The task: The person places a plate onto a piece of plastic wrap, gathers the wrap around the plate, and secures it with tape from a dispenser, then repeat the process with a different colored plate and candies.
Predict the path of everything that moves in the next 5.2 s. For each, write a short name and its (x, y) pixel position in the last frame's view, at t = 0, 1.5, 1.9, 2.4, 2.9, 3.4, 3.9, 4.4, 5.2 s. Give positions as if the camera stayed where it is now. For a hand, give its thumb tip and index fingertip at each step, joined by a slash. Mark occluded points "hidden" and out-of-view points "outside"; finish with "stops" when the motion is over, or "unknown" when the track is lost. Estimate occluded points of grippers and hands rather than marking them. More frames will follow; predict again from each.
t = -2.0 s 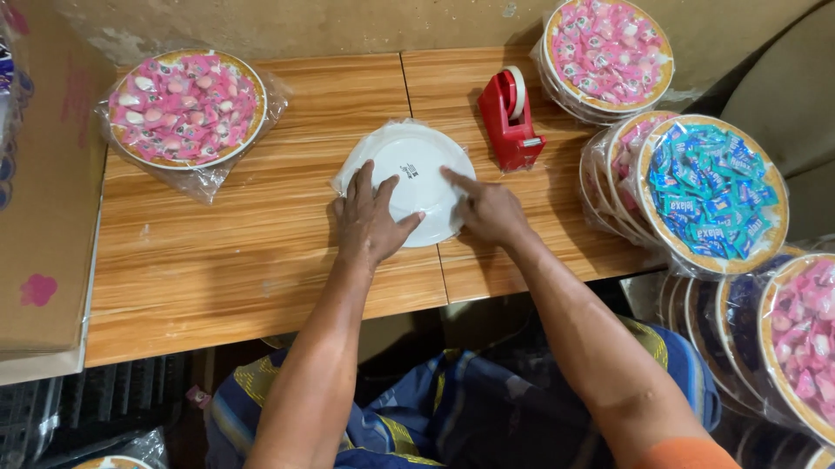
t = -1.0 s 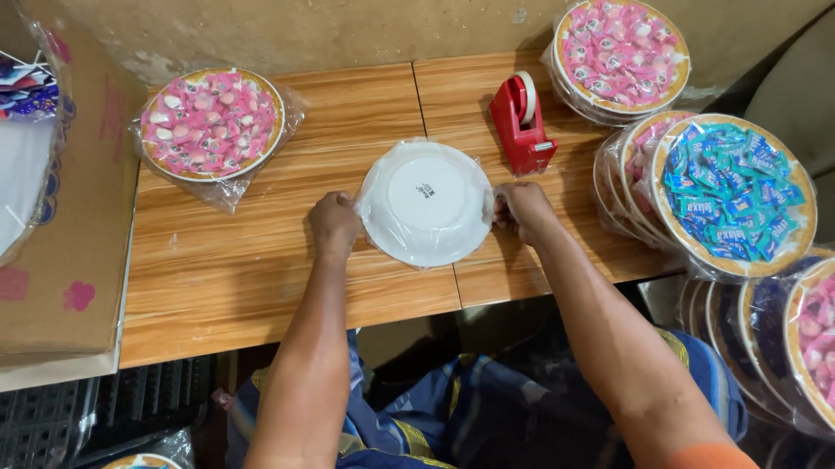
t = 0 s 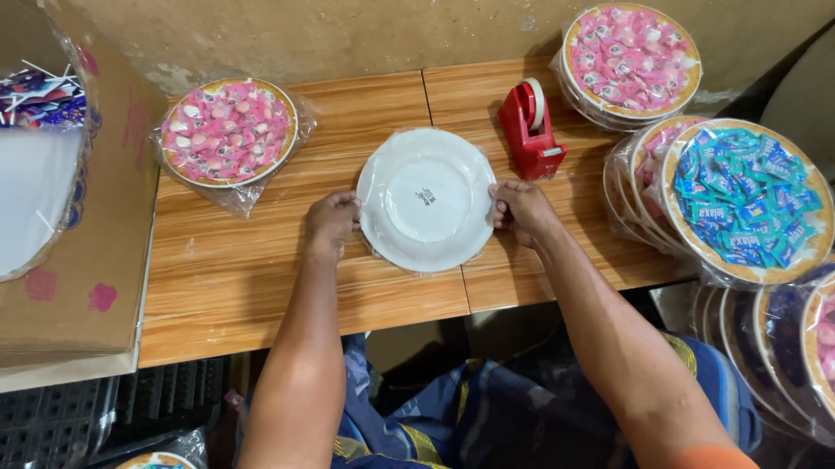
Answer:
plastic-wrapped plate of blue candies: (427, 199) (409, 204) (407, 204) (405, 205) (407, 205) (395, 178) (384, 145) (327, 129) (224, 131)
plastic-wrapped plate of pink candies: (228, 132) (228, 132) (228, 132) (228, 132) (228, 132) (228, 136) (235, 193) (266, 259) (336, 261)
left hand: (356, 204)/(355, 196) (339, 216)/(335, 195) (334, 196)/(338, 194) (344, 200)/(337, 198) (246, 188)/(251, 187) (245, 195)/(246, 195) (186, 234)/(173, 221) (211, 261)/(211, 238) (284, 236)/(278, 215)
right hand: (490, 191)/(486, 190) (469, 201)/(472, 171) (464, 196)/(468, 161) (463, 192)/(467, 161) (459, 202)/(456, 195) (443, 183)/(446, 178) (427, 170)/(450, 146) (364, 156)/(386, 128) (342, 180)/(349, 164)

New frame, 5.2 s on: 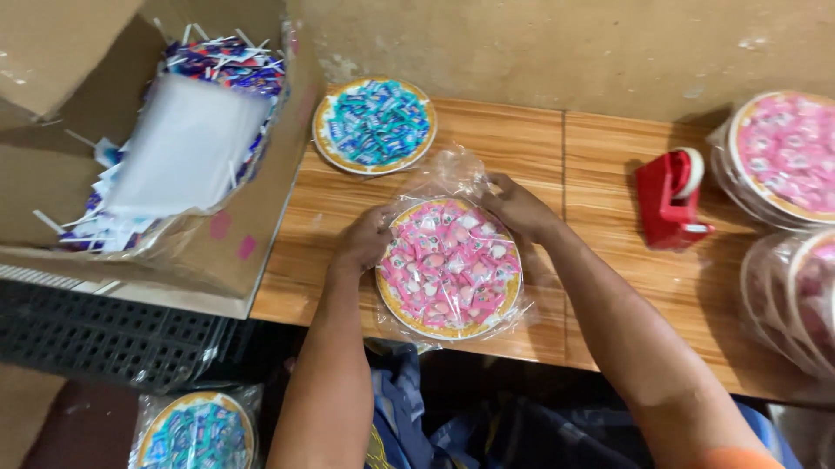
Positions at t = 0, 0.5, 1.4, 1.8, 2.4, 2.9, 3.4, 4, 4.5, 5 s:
plastic-wrapped plate of pink candies: (447, 268) (523, 279) (596, 202) (575, 219) (557, 223) (559, 224) (567, 228) (558, 223) (567, 228) (563, 228)
left hand: (399, 230)/(396, 209) (470, 222)/(459, 225) (513, 187)/(514, 192) (486, 218)/(503, 215) (504, 240)/(510, 226) (509, 271)/(510, 220) (522, 311)/(518, 290) (523, 277)/(526, 270) (518, 288)/(516, 289) (489, 236)/(460, 222)
right hand: (474, 194)/(478, 180) (592, 252)/(590, 264) (665, 214)/(666, 215) (656, 228)/(638, 221) (608, 262)/(599, 238) (608, 291)/(603, 239) (585, 311)/(581, 297) (564, 295)/(571, 283) (564, 313)/(555, 307) (561, 310)/(540, 297)

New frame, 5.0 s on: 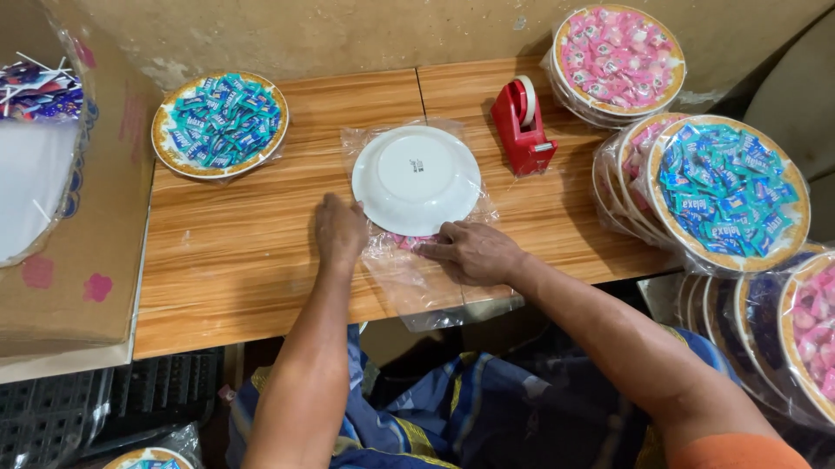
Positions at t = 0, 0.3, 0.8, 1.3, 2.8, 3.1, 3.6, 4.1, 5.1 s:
left hand: (360, 207)/(333, 201) (363, 202)/(366, 220) (371, 203)/(369, 219) (413, 239)/(374, 212) (397, 265)/(404, 219) (402, 277)/(404, 242) (424, 301)/(446, 267) (362, 246)/(377, 234) (406, 228)/(413, 217)
right hand: (439, 257)/(419, 251) (438, 255)/(415, 248) (439, 259)/(417, 250) (439, 259)/(426, 254) (492, 254)/(508, 235) (492, 242)/(508, 244) (486, 245)/(491, 237) (458, 225)/(460, 216) (463, 264)/(463, 264)

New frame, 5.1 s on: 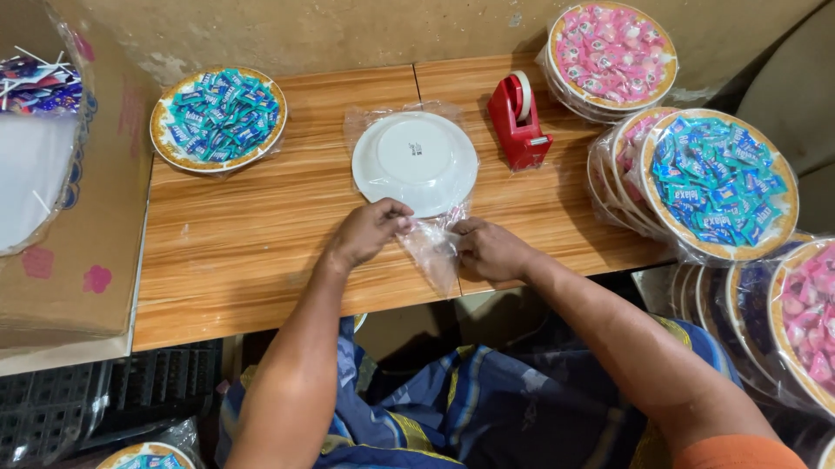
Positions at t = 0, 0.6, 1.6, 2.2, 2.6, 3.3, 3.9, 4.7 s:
left hand: (403, 221)/(410, 211) (411, 276)/(425, 250) (414, 241)/(416, 231) (418, 247)/(417, 245) (422, 240)/(428, 225) (422, 242)/(418, 238) (426, 241)/(426, 227) (424, 237)/(418, 231)
right hand: (460, 258)/(460, 257) (458, 264)/(449, 247) (453, 228)/(457, 212) (447, 245)/(441, 236) (448, 227)/(448, 232) (447, 250)/(447, 225) (453, 222)/(451, 214) (441, 235)/(450, 233)

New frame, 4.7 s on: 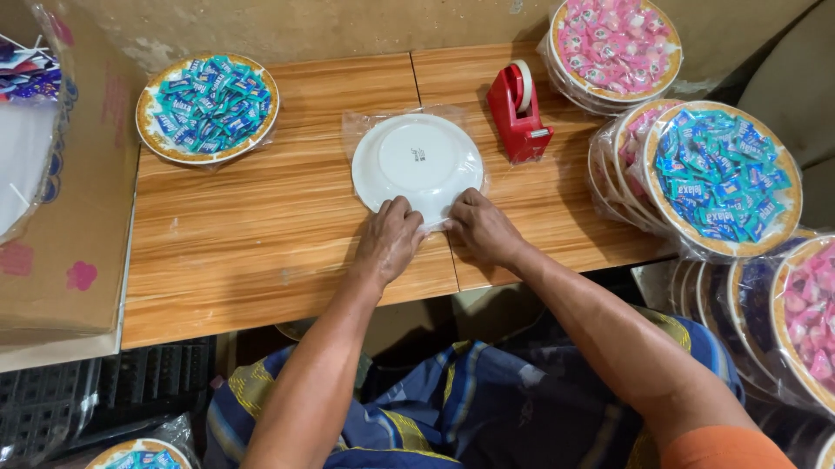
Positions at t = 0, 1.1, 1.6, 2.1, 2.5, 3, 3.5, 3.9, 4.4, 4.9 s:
left hand: (421, 233)/(415, 227) (416, 228)/(416, 230) (417, 223)/(411, 192) (432, 219)/(414, 198) (430, 213)/(414, 194) stops
right hand: (439, 231)/(448, 229) (452, 223)/(460, 220) (447, 216)/(459, 217) (448, 212)/(458, 215) (455, 206)/(466, 202) (520, 143)/(518, 148) (542, 119)/(540, 130) (537, 116)/(536, 125) (535, 139)/(537, 149) (529, 159)/(533, 160)

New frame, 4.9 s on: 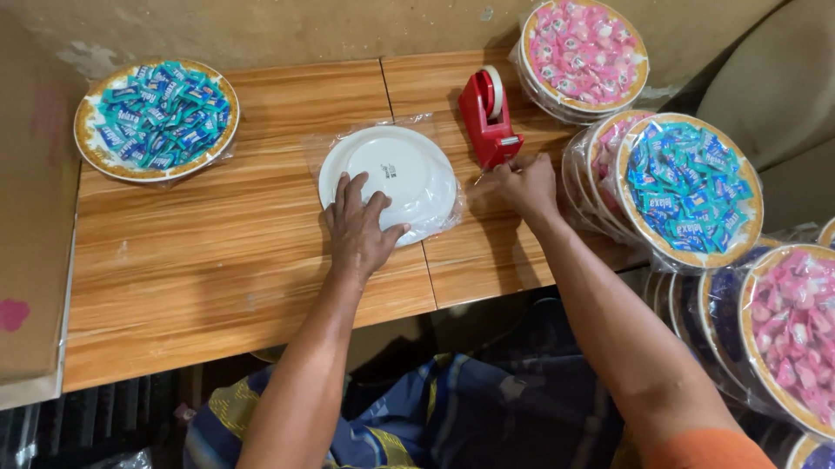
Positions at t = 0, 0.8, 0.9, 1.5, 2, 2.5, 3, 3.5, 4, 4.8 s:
left hand: (407, 226)/(389, 208) (406, 225)/(391, 206) (407, 225)/(391, 207) (406, 225)/(390, 207) (405, 230)/(390, 208) (404, 230)/(391, 208) (403, 211)/(388, 198) (387, 199)/(368, 178) (352, 184)/(338, 164) (364, 196)/(355, 198)
right hand: (504, 169)/(508, 170) (425, 219)/(424, 222) (425, 220)/(424, 219) (418, 226)/(433, 203) (418, 224)/(434, 205) (412, 212)/(435, 206) (434, 192)/(443, 199) (430, 228)/(430, 229) (449, 205)/(445, 195) (438, 204)/(442, 206)

